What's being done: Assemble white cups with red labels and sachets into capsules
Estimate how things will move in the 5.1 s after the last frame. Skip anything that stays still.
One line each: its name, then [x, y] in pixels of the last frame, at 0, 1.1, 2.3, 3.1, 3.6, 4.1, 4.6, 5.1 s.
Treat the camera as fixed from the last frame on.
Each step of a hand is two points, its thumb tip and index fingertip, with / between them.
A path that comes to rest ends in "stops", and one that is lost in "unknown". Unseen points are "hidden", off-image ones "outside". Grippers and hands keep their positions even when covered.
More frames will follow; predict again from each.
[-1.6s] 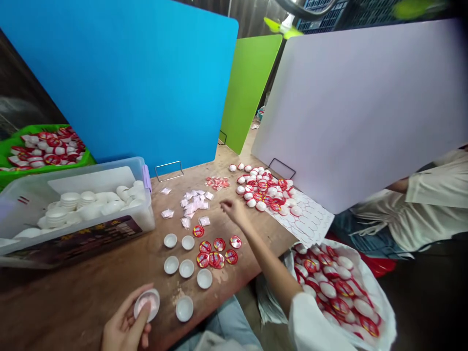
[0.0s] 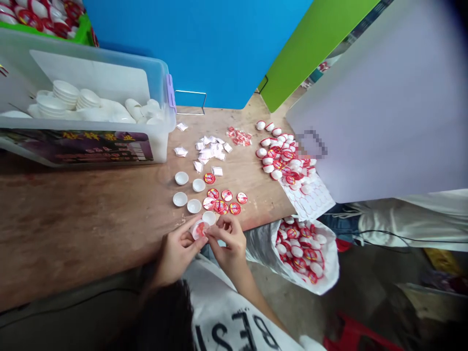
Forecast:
white plastic cup: [199, 230] [233, 232] [215, 222] [228, 221] [231, 220] [240, 223] stops
red printed label lid: [242, 197] [245, 197] [223, 220] [233, 219] [232, 217] [239, 217] [245, 218] [245, 220]
small red sachet: [201, 229] [232, 230] hidden hidden hidden hidden hidden hidden
left hand: [207, 237]/[199, 216] [241, 234]/[228, 217] [222, 228]/[215, 211] [237, 229]/[221, 214] [227, 219]/[217, 212] unknown
right hand: [209, 232]/[202, 232] [248, 204]/[245, 193] [228, 238]/[227, 216] [229, 234]/[236, 211] [235, 230]/[234, 210] [234, 230]/[235, 211] [244, 233]/[241, 215] [243, 232]/[240, 218]

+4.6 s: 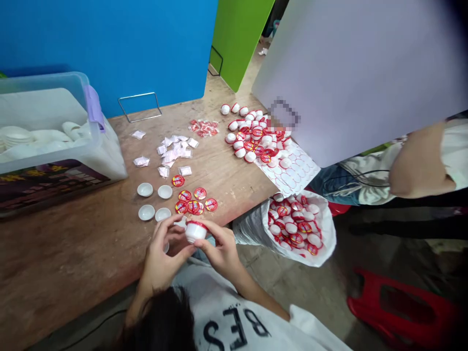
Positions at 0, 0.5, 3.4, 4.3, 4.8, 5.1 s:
white plastic cup: [195, 232] [193, 235] hidden hidden [252, 207] [270, 163]
white plastic cup: [180, 221] hidden hidden hidden [163, 250] [162, 247]
red printed label lid: [197, 224] [195, 227] hidden hidden [252, 206] [271, 160]
right hand: [193, 243]/[190, 223] [190, 243]/[190, 227] [275, 252]/[268, 236] unknown

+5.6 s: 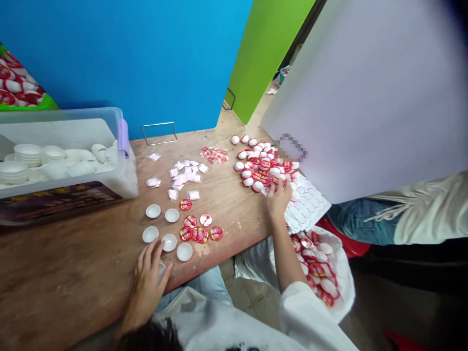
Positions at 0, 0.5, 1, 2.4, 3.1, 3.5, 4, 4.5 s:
white plastic cup: [169, 242] [169, 242] [169, 242] [169, 242] [169, 242] [169, 242] [167, 250] [184, 247]
white and red sachet pair: hidden hidden hidden hidden [216, 159] [215, 186] [211, 232] [212, 244]
left hand: [167, 263]/[164, 242] [174, 248]/[172, 226] [180, 242]/[178, 221] [185, 249]/[180, 222] [163, 243]/[162, 223] [170, 253]/[170, 240] [174, 254]/[172, 240] [181, 252]/[184, 236]
right hand: [273, 187]/[277, 178] [238, 223]/[238, 211] [196, 254]/[189, 241] [209, 169]/[207, 169] [216, 161]/[216, 159] [214, 186]/[217, 181] [212, 233]/[213, 228] [213, 243]/[216, 237]

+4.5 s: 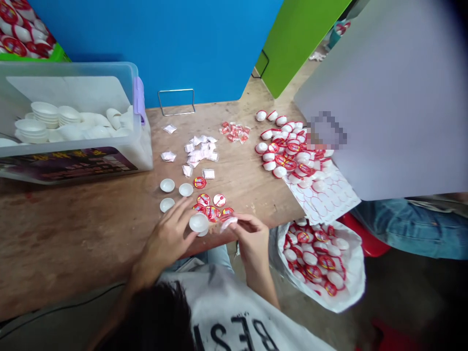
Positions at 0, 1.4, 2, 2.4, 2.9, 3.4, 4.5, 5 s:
white plastic cup: [199, 223] [199, 226] [185, 229] [191, 229] [202, 228] [209, 231] [215, 232] [219, 231]
red printed label lid: [227, 212] [227, 212] [229, 215] [199, 232] [208, 228] [215, 226] [219, 226] [223, 226]
white and red sachet pair: [227, 223] [200, 224] [187, 227] [191, 228] hidden hidden hidden hidden
left hand: [195, 227]/[199, 212] [202, 226]/[201, 216] [194, 225]/[191, 218] [197, 226]/[196, 214] [201, 234]/[200, 213] [204, 241]/[203, 220] [208, 243]/[214, 226] [211, 241]/[217, 225]
right hand: [229, 223]/[232, 217] [208, 230]/[203, 225] [227, 220]/[230, 208] [201, 246]/[200, 223] [208, 241]/[207, 217] [202, 244]/[209, 219] [207, 239]/[213, 220] [213, 236]/[218, 219]

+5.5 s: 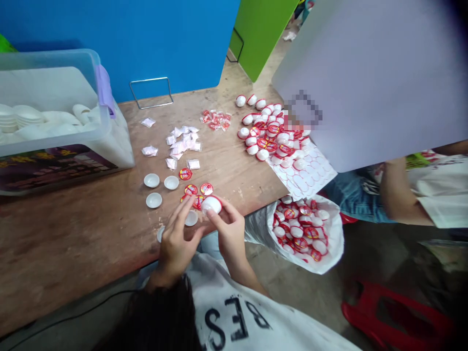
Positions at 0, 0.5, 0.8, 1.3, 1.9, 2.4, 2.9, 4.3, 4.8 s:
white plastic cup: [211, 206] [291, 135] hidden hidden hidden hidden hidden hidden hidden
white plastic cup: [162, 234] [165, 233] [162, 231] [154, 227] [148, 223] [155, 223] [157, 224] [173, 224] [181, 231]
red printed label lid: [214, 199] [289, 133] hidden hidden hidden hidden hidden hidden hidden
white and red sachet pair: hidden hidden hidden hidden [213, 120] [219, 119] [208, 122] [177, 222] [183, 228]
left hand: [201, 223]/[194, 198] [168, 239]/[162, 216] [165, 235]/[164, 223] [162, 230]/[155, 220] [155, 226]/[149, 215] [162, 227]/[158, 214] [164, 227]/[159, 214] [178, 219]/[180, 209] [188, 227]/[191, 218]
right hand: [208, 210]/[212, 197] [292, 132]/[296, 128] [293, 119]/[296, 113] [197, 149]/[195, 148] [214, 122]/[212, 121] [219, 123]/[218, 116] [207, 129]/[209, 126] [185, 231]/[178, 223] [182, 230]/[192, 222]

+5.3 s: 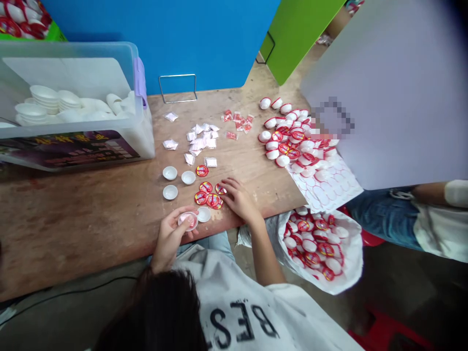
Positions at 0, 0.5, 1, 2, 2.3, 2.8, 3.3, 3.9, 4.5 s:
white plastic cup: [187, 220] [193, 215] [203, 218] [291, 158] [317, 128] hidden hidden hidden hidden
white plastic cup: [170, 192] [170, 192] [170, 192] [170, 192] [170, 192] [170, 194] [171, 202] [176, 202] [189, 205]
red printed label lid: [221, 189] [200, 219] [208, 213] [294, 153] [315, 125] hidden hidden hidden hidden
small white sachet: [211, 162] [211, 162] [211, 162] [211, 162] [211, 162] [211, 162] [211, 162] [212, 163] [191, 202]
small red sachet: [232, 136] [232, 136] [232, 136] [232, 136] [232, 136] [232, 136] [230, 135] [207, 168] [196, 201]
left hand: [195, 217]/[195, 209] [201, 217]/[197, 202] [204, 228]/[201, 206] [176, 206]/[172, 192] [169, 200]/[158, 184] [177, 196]/[168, 189] [177, 204]/[171, 197] [181, 205]/[176, 189] [194, 205]/[196, 199]
right hand: [223, 195]/[217, 185] [202, 231]/[196, 205] [200, 233]/[204, 202] [290, 154]/[289, 148] [317, 123]/[317, 117] [215, 166]/[211, 162] [233, 132]/[229, 133] [211, 167]/[208, 166] [191, 210]/[187, 210]

